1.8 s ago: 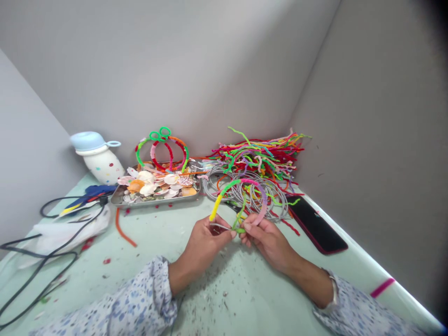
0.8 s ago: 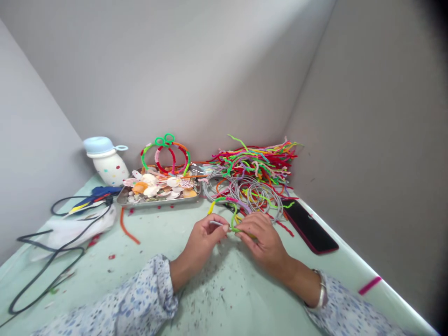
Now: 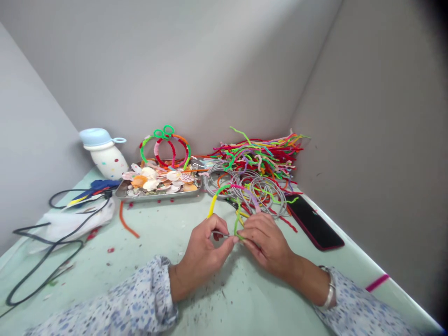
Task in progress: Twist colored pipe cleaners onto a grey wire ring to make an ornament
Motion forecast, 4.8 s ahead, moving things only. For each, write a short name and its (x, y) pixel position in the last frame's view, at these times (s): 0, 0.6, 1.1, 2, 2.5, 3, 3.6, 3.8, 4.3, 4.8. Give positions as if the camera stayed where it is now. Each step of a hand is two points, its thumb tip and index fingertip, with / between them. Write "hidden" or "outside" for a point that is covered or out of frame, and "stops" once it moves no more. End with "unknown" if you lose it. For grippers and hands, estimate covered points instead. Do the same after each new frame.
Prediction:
wire ring wrapped in multicolored pipe cleaners: (233, 188) (238, 185) (236, 189) (237, 188) (237, 191) (237, 189) (239, 186) (240, 185) stops
lime green pipe cleaner: (236, 228) (240, 226) (239, 227) (239, 227) (240, 227) (241, 228) (239, 229) (239, 229) (241, 236) (241, 236)
left hand: (234, 238)/(227, 239) (232, 234)/(238, 238) (231, 237)/(238, 239) (232, 236)/(238, 234) (229, 239)/(238, 238) (229, 240)/(239, 238) (230, 240)/(239, 236) stops

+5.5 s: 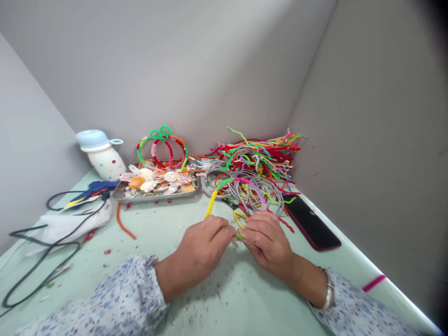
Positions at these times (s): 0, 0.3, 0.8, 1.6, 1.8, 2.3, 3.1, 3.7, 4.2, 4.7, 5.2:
wire ring wrapped in multicolored pipe cleaners: (236, 180) (235, 183) (233, 188) (234, 185) (234, 187) (232, 192) (231, 195) (230, 194) (230, 194) (228, 196) (229, 198)
lime green pipe cleaner: (239, 236) (239, 236) (237, 237) (237, 241) (237, 249) (239, 257) (245, 262) (250, 262) (244, 233) (238, 226) (236, 220)

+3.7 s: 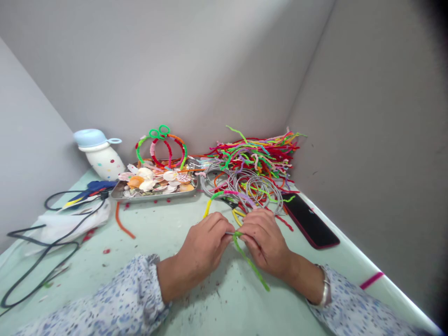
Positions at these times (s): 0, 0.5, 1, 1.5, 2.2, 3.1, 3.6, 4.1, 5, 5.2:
wire ring wrapped in multicolored pipe cleaners: (229, 193) (229, 193) (227, 195) (228, 197) (228, 206) (229, 196) (228, 196) (228, 193) (231, 185) (232, 186)
lime green pipe cleaner: (249, 260) (242, 231) (237, 225) (235, 218) (231, 220) (235, 219) (236, 220) (232, 223) (235, 233) (235, 235)

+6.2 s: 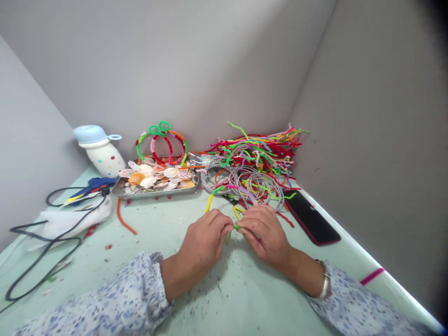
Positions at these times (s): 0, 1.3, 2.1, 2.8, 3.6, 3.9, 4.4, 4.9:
wire ring wrapped in multicolored pipe cleaners: (230, 188) (229, 194) (227, 198) (226, 199) (224, 195) (224, 195) (225, 196) (224, 199)
lime green pipe cleaner: (231, 233) (235, 244) (236, 247) (237, 250) (243, 233) (236, 219) (232, 215) (227, 216)
left hand: (229, 226)/(232, 229) (230, 226)/(235, 232) (229, 231)/(235, 231) (230, 230)/(234, 231) (233, 233)/(233, 236) (235, 231)/(231, 238) (231, 226)/(231, 235) (227, 225)/(225, 236)
right hand: (243, 228)/(238, 226) (244, 227)/(237, 226) (244, 229)/(237, 227) (244, 230)/(237, 228) (245, 232)/(237, 230) (242, 231)/(237, 231) (241, 230)/(235, 230) (235, 232)/(232, 234)

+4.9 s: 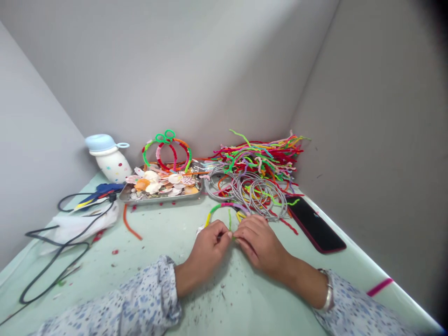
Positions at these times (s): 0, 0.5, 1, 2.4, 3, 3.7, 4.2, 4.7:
wire ring wrapped in multicolored pipe cleaners: (227, 205) (228, 204) (229, 195) (229, 192) (231, 196) (234, 188) stops
lime green pipe cleaner: (230, 222) (229, 222) (229, 222) (233, 218) (233, 225) (237, 228) stops
left hand: (230, 231)/(228, 242) (230, 232)/(228, 242) (228, 231)/(226, 239) (230, 231)/(238, 228) stops
right hand: (239, 238)/(236, 240) (237, 237)/(236, 240) (238, 236)/(233, 238) (243, 230)/(237, 228) stops

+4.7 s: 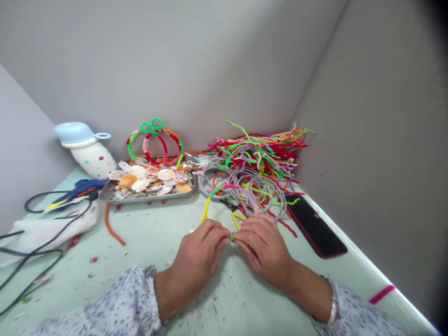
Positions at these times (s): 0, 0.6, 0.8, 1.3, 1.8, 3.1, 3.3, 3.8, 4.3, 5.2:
wire ring wrapped in multicolored pipe cleaners: (230, 188) (231, 188) (230, 188) (230, 188) (228, 191) (225, 195) (225, 192) (223, 197) stops
lime green pipe cleaner: (233, 239) (234, 239) (233, 239) (232, 237) (229, 254) (232, 250) (232, 245) (228, 231) (229, 231) (223, 228)
left hand: (226, 238)/(231, 237) (227, 239)/(232, 240) (226, 238)/(231, 241) (226, 235)/(231, 241) (226, 234)/(229, 245) (226, 238)/(231, 239) (225, 238)/(229, 241) (228, 239)/(225, 249) (227, 237)/(226, 242) (226, 238)/(221, 247)

